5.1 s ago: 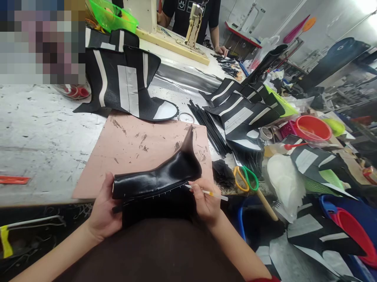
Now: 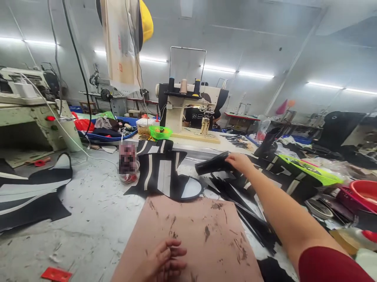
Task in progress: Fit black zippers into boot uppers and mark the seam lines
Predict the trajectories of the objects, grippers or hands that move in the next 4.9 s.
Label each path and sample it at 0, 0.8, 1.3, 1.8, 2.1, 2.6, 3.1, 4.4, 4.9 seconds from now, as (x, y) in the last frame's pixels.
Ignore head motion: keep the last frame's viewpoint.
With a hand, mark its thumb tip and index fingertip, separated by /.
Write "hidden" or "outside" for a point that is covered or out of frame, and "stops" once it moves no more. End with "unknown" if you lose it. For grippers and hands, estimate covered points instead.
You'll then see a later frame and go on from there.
black leather boot upper: (214, 164) (201, 267) (194, 267) outside outside outside outside (229, 120) (225, 133)
right hand: (226, 161)/(225, 164) outside/(262, 277) outside outside outside outside outside (233, 139)/(233, 130) (329, 216)/(322, 210)

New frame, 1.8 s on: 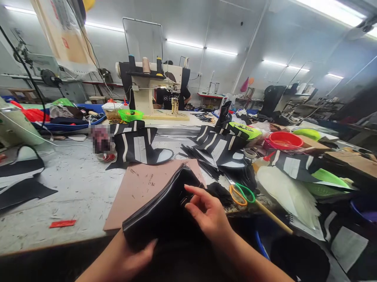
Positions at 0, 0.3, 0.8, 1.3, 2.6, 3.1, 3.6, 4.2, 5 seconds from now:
black leather boot upper: (166, 210) (169, 212) (168, 211) (171, 212) (190, 101) (189, 112) stops
left hand: (157, 239)/(158, 207) (157, 244)/(162, 210) (158, 236)/(163, 211) (159, 237)/(169, 215) unknown
right hand: (187, 204)/(183, 187) (187, 207)/(181, 204) (186, 209)/(182, 207) (189, 212)/(187, 208) (186, 113)/(186, 107) (242, 153)/(241, 152) (253, 162)/(254, 163) (253, 159)/(253, 161) (321, 130)/(325, 129)

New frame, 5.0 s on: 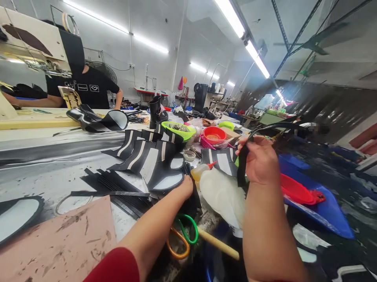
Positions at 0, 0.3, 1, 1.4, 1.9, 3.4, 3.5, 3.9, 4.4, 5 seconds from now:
black zipper: (243, 155) (174, 214) outside outside outside outside outside outside stops
left hand: (203, 181)/(201, 176) (177, 236)/(185, 228) unknown
right hand: (248, 142)/(250, 140) (194, 227)/(180, 209) unknown

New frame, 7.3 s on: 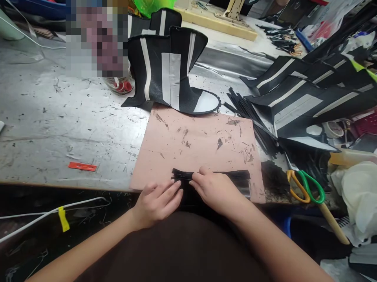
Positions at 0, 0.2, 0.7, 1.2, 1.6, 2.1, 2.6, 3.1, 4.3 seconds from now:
black zipper: (211, 175) (211, 175) (209, 174) (209, 174) (204, 174) (203, 173) (205, 171) (203, 171) (231, 159)
black leather boot upper: (194, 197) (194, 197) (194, 197) (200, 197) (209, 195) (220, 196) (223, 189) (228, 195) (236, 181)
scissors with orange and green handles: (302, 182) (302, 182) (302, 182) (302, 182) (302, 182) (302, 182) (302, 182) (302, 182) (315, 166)
left hand: (175, 194)/(181, 193) (176, 194)/(181, 193) (177, 190)/(178, 191) (191, 202)/(189, 181) (188, 188)/(195, 186) (204, 193)/(207, 187) (202, 190)/(205, 188) (216, 195)/(224, 181) (227, 163)/(243, 164)
right hand: (191, 181)/(196, 184) (191, 181)/(195, 184) (195, 179)/(201, 186) (199, 178)/(205, 179) (213, 176)/(218, 182) (221, 178)/(226, 173) (234, 175)/(236, 174) (234, 175)/(235, 177) (298, 171)/(295, 164)

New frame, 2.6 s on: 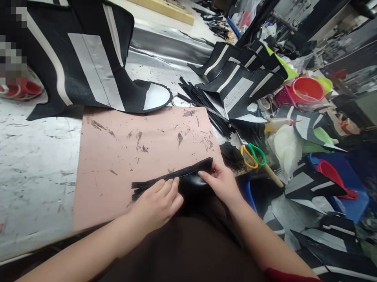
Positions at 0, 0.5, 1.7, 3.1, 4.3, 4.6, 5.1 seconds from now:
black zipper: (173, 175) (173, 174) (201, 156) (157, 178) (143, 183) (141, 190) (191, 207)
black leather boot upper: (191, 190) (198, 193) (202, 177) (194, 189) (183, 188) (188, 193) (199, 240)
scissors with orange and green handles: (250, 153) (250, 153) (255, 142) (221, 196) (254, 163) stops
left hand: (172, 200)/(175, 195) (186, 199)/(191, 181) (190, 163)/(204, 159) (190, 173)/(198, 167) (190, 166)/(188, 162) (192, 169)/(194, 167) (151, 250)/(152, 242)
right hand: (198, 173)/(200, 170) (199, 171)/(201, 172) (247, 151)/(244, 144) (208, 187)/(205, 188) (254, 164)/(256, 157) (225, 171)/(221, 163) (238, 237)/(224, 228)

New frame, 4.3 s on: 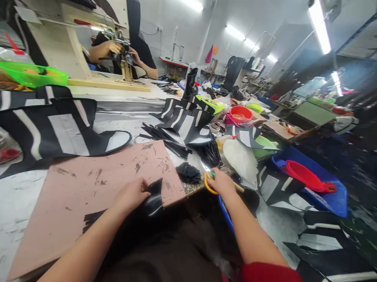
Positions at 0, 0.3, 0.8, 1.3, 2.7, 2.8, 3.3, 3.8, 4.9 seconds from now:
black zipper: (100, 217) (93, 223) (124, 223) hidden hidden hidden hidden hidden hidden
black leather boot upper: (141, 215) (141, 218) (128, 252) (45, 87) (128, 187) (134, 185) (130, 205) (130, 211) (135, 212)
left hand: (147, 192)/(147, 189) (145, 194)/(147, 193) (81, 268)/(88, 265) unknown
right hand: (210, 179)/(212, 173) (175, 191)/(175, 184) (155, 237)/(155, 236) (101, 64)/(105, 56) (112, 204)/(113, 214) (111, 205)/(116, 208) (102, 216)/(112, 212) (94, 231)/(104, 233) (102, 226)/(107, 220)

